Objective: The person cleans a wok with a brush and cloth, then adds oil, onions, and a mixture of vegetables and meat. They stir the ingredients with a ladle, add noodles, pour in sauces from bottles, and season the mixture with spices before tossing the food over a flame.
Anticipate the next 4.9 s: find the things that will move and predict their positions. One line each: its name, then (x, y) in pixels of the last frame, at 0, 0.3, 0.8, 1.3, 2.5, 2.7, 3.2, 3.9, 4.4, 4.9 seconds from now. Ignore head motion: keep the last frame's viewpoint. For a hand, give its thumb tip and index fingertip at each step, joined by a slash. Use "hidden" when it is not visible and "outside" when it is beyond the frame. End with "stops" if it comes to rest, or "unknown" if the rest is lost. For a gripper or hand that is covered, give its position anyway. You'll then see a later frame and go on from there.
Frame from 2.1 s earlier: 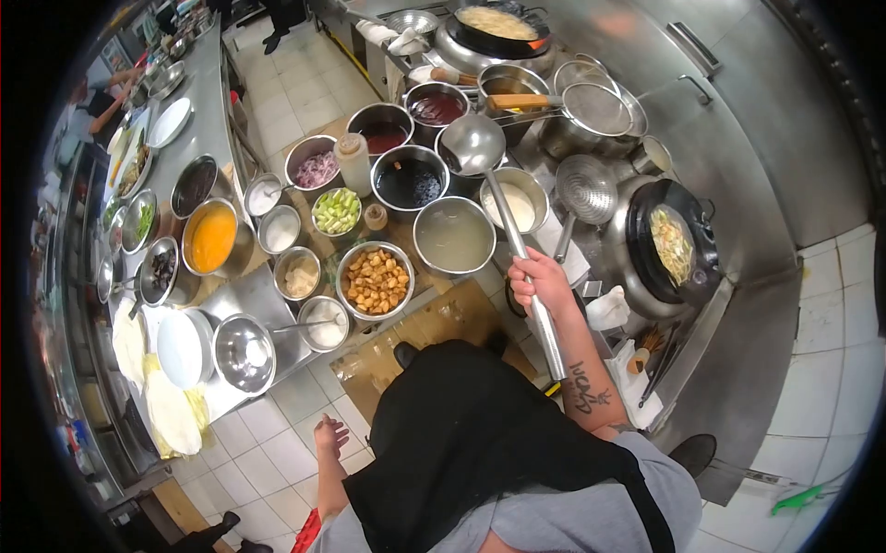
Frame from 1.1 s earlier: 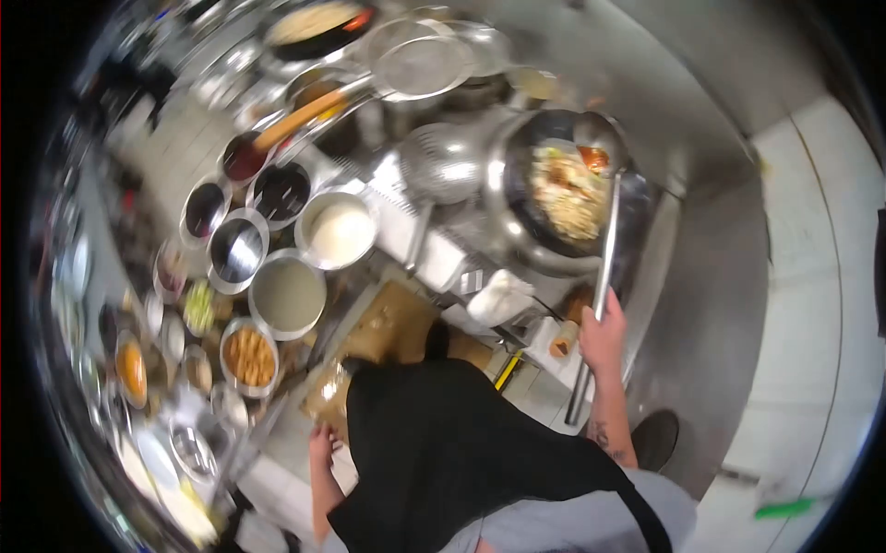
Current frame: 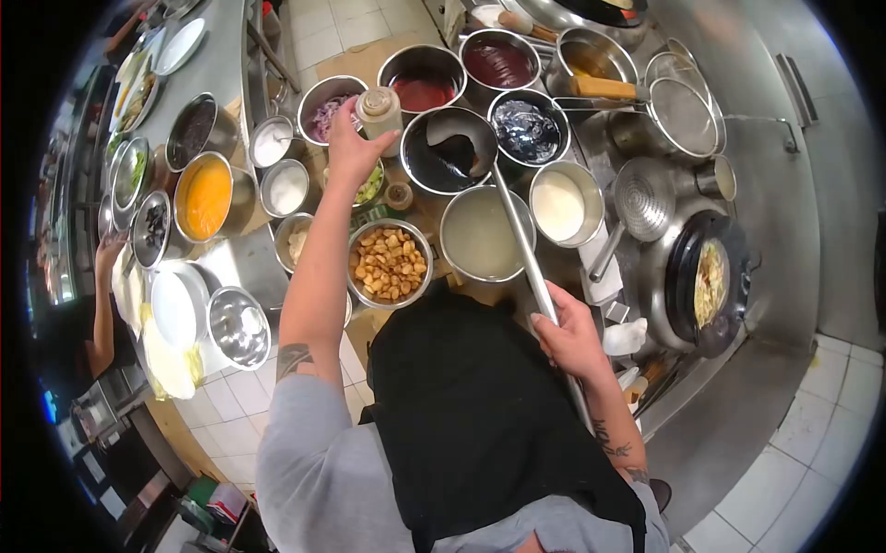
long steel ladle: (512, 214) (520, 211) (535, 185) (536, 174) (724, 351) (724, 349) (737, 362) (734, 371) (724, 360) (711, 338)
large translucent squeeze bottle: (379, 119) (380, 113) (296, 97) (275, 133) (650, 255) (686, 298) (730, 278) (743, 254) (719, 250) (640, 235)
left hand: (395, 133)/(356, 100) (398, 125)/(365, 97) (324, 103)/(267, 77) (304, 144)/(239, 108) (684, 282)/(677, 210) (709, 325)/(714, 268) (734, 304)/(753, 293) (748, 287)/(754, 289) (733, 294)/(751, 282) (667, 285)/(675, 219)
right hand: (535, 320)/(534, 285) (543, 324)/(541, 287) (569, 328)/(565, 283) (574, 324)/(571, 279) (705, 376)/(708, 364) (703, 363)/(707, 357) (710, 399)/(715, 384) (710, 401)/(712, 386) (711, 390)/(711, 390) (683, 367)/(699, 357)

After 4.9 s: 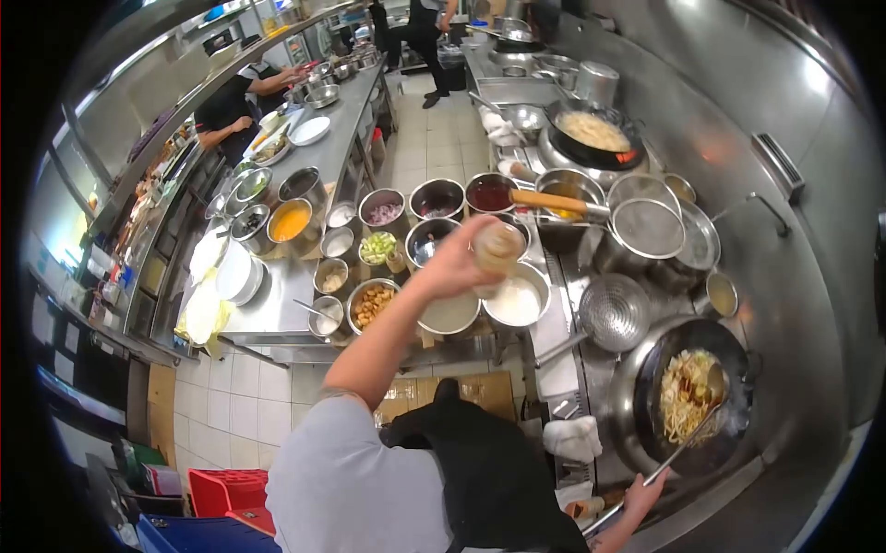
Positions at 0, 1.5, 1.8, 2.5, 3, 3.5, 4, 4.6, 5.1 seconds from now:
long steel ladle: (682, 445) (682, 437) (620, 408) (378, 329) (362, 342) (338, 359) (332, 322) (337, 289) (340, 278)
large translucent squeeze bottle: (496, 254) (404, 218) stops
small metal seasoning spoon: (316, 311) (316, 311) (316, 311) (313, 307) (314, 311) (291, 295) (304, 276) stops
left hand: (503, 278)/(498, 225) (261, 289)/(262, 290) (297, 305)/(298, 309) (310, 305)/(313, 307) (310, 308)/(313, 312) (289, 289)/(293, 297) (301, 273)/(305, 277) stops
right hand: (642, 479)/(668, 470) (640, 472)/(659, 467) (577, 462)/(593, 443) (337, 407)/(353, 397) (328, 418)/(344, 408) (318, 421)/(331, 409) (314, 374)/(326, 364) (309, 341)/(324, 334) (316, 332)/(331, 325)

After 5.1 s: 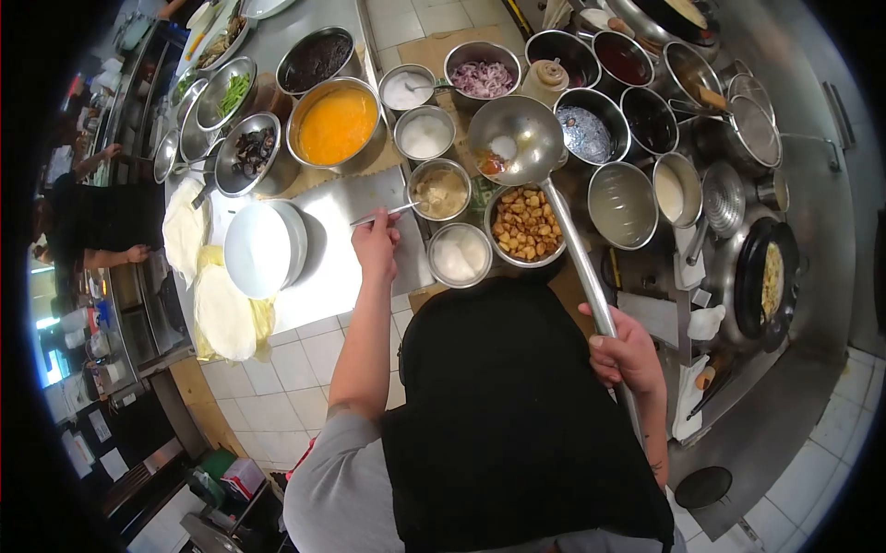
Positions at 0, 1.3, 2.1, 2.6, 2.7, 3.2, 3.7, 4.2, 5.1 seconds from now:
long steel ladle: (568, 228) (564, 223) (554, 204) (573, 218) (576, 218) (574, 210) (572, 140) (585, 70) (587, 101)
small metal seasoning spoon: (395, 212) (390, 208) (404, 141) (406, 158) (407, 158) (406, 156) (387, 76) (399, 103) (400, 108)
left hand: (382, 208)/(388, 211) (376, 206)/(379, 207) (387, 146)/(387, 147) (399, 156)/(402, 159) (398, 157)/(404, 160) (387, 160)/(393, 164) (354, 83)/(364, 78) (399, 110)/(395, 110) (390, 117)/(399, 114)
right hand: (596, 343)/(583, 311) (595, 329)/(581, 298) (575, 295)/(564, 266) (602, 325)/(587, 294) (605, 326)/(592, 295) (610, 317)/(594, 288) (600, 208)/(578, 186) (632, 146)/(602, 126) (631, 160)/(604, 146)

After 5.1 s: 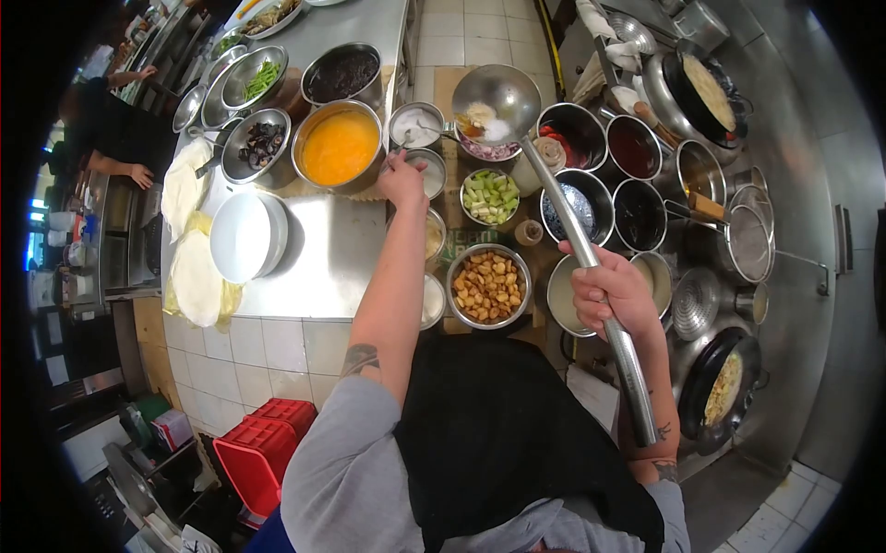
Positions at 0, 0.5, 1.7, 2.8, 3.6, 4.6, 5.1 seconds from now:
long steel ladle: (561, 205) (560, 208) (543, 208) (713, 314) (697, 488) (717, 452) (716, 438)
small metal seasoning spoon: (403, 147) (405, 145) (409, 142) (382, 303) hidden (385, 288) (385, 288)
left hand: (390, 154)/(401, 152) (389, 158)/(400, 153) (396, 147)/(404, 147) (376, 310)/(376, 303) (430, 373)/(423, 375) (492, 387)/(486, 387) (480, 366)/(475, 369)
right hand: (582, 273)/(564, 251) (584, 277)/(565, 253) (550, 250)/(538, 234) (689, 423)/(685, 380) (693, 488)/(689, 490) (714, 453)/(713, 453) (699, 452)/(705, 444)

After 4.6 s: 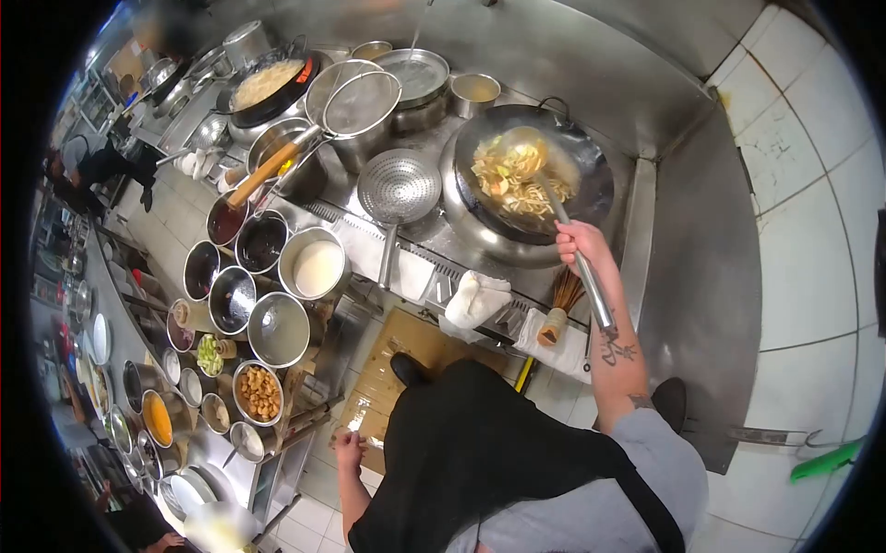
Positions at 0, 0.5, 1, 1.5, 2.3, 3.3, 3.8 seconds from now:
long steel ladle: (562, 218) (553, 210) (585, 205) (547, 220) (554, 209) (559, 218) (552, 229)
small dark sauce bottle: (230, 348) (230, 348) (230, 348) (230, 348) (230, 356) (497, 146) (483, 148)
left hand: (355, 431)/(358, 434) (346, 426)/(351, 429) (363, 413)/(366, 419) (339, 411)/(344, 422) (240, 346)/(223, 349) (491, 160)/(493, 146) (480, 165)/(480, 143)
right hand: (560, 224)/(562, 225) (555, 245)/(556, 228) (578, 238)/(581, 234) (543, 225)/(545, 236) (549, 260)/(549, 245) (559, 275)/(551, 257) (563, 266)/(549, 251)

